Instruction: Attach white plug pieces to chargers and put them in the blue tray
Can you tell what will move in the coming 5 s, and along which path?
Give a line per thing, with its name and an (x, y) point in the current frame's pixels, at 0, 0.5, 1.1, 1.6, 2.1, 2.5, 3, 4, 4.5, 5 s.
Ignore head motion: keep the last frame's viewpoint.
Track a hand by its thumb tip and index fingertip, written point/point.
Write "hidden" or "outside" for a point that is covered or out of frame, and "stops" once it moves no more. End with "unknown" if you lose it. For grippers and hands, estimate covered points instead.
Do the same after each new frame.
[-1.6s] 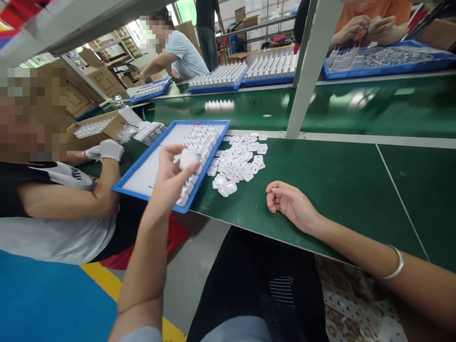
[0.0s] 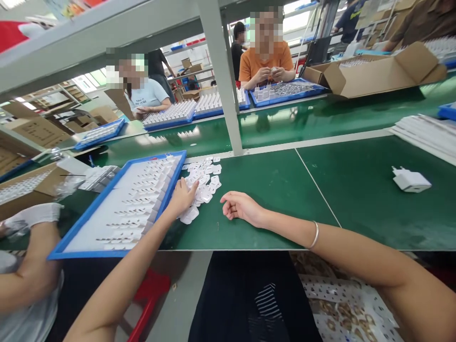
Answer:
pile of white plug pieces: (202, 182) (199, 186) (196, 195) (199, 198) (200, 195) (204, 192) (201, 196) (198, 194) stops
white charger: (411, 180) (411, 180) (411, 180) (411, 180) (411, 180) (411, 180) (411, 180) (385, 168) (230, 210) (199, 209)
left hand: (197, 181)/(183, 177) (184, 190)/(175, 183) (183, 200)/(179, 196) (188, 190)/(182, 187) (187, 185)/(186, 182) (180, 180)/(190, 178) (217, 213)/(190, 187) (230, 196)/(236, 195) (236, 231)/(231, 219) (194, 219)/(201, 213)
right hand: (222, 197)/(224, 202) (224, 198)/(226, 205) (175, 175)/(175, 172) (182, 181)/(183, 177) unknown

